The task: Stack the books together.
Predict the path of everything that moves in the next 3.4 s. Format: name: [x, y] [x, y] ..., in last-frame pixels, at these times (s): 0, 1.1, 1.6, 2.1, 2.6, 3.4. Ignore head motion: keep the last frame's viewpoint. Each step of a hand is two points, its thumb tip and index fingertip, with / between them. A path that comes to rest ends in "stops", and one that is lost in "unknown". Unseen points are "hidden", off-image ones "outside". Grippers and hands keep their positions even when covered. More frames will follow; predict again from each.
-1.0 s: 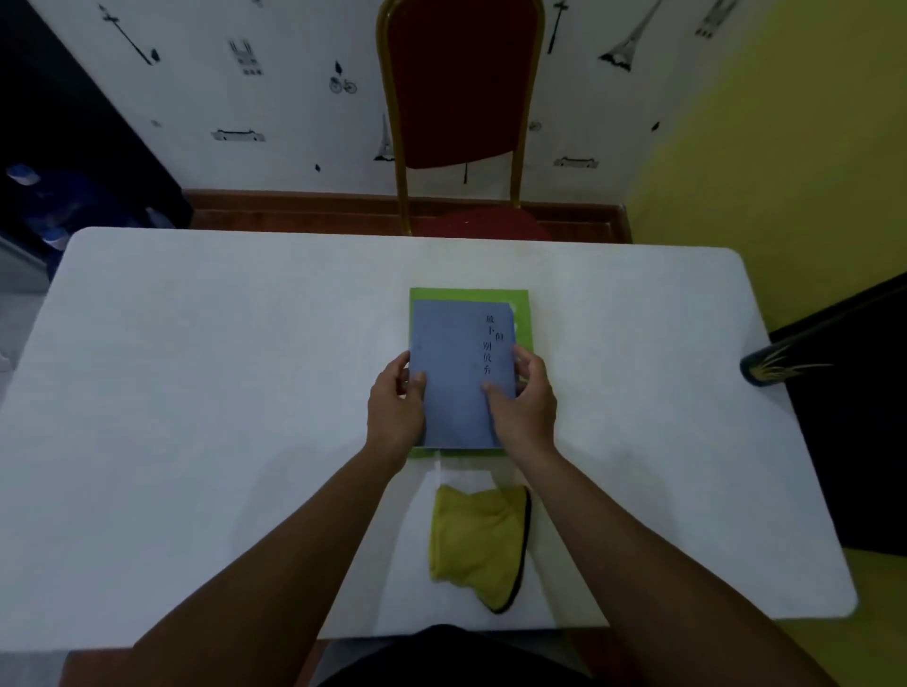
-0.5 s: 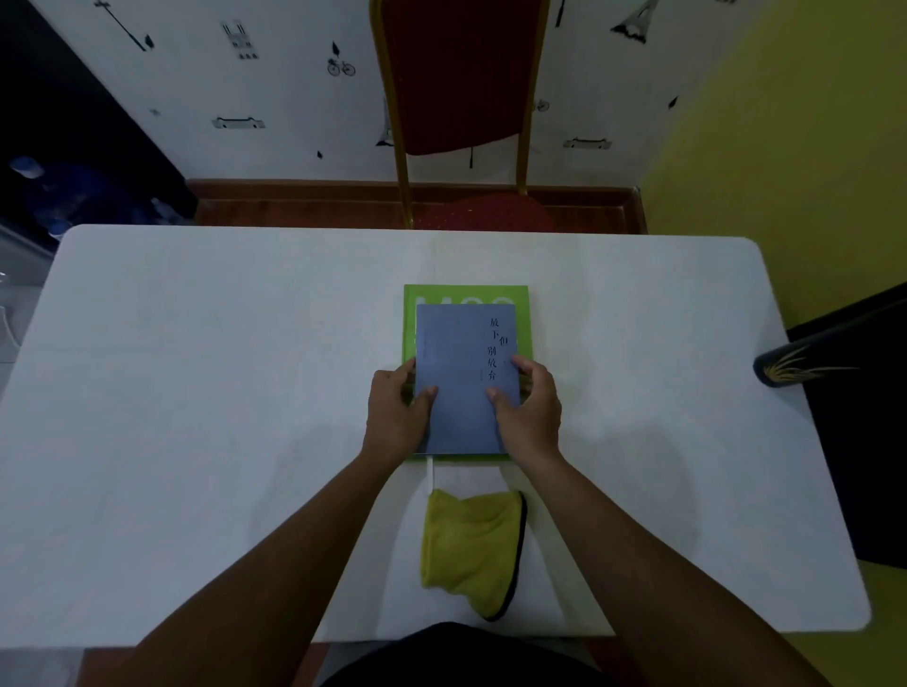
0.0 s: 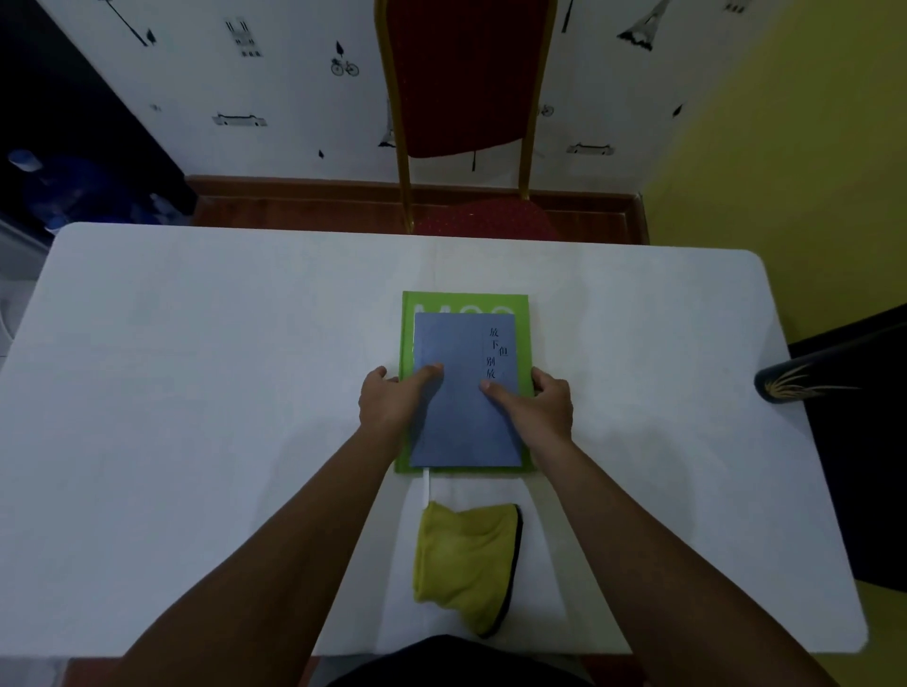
pair of small blue books: [466, 390] [486, 399] [489, 404] [553, 398] [703, 430] [693, 437]
large green book: [466, 380] [496, 359] [497, 360] [558, 359] [696, 412] [687, 421]
left hand: [439, 361]/[382, 370] [452, 419]/[423, 360] [444, 426]/[428, 367] [523, 397]/[479, 348] [674, 428]/[617, 397] [659, 425]/[624, 415]
right hand: [477, 380]/[512, 375] [514, 423]/[561, 363] [515, 424]/[554, 360] [591, 391]/[608, 362] [741, 398]/[737, 393] [719, 414]/[723, 429]

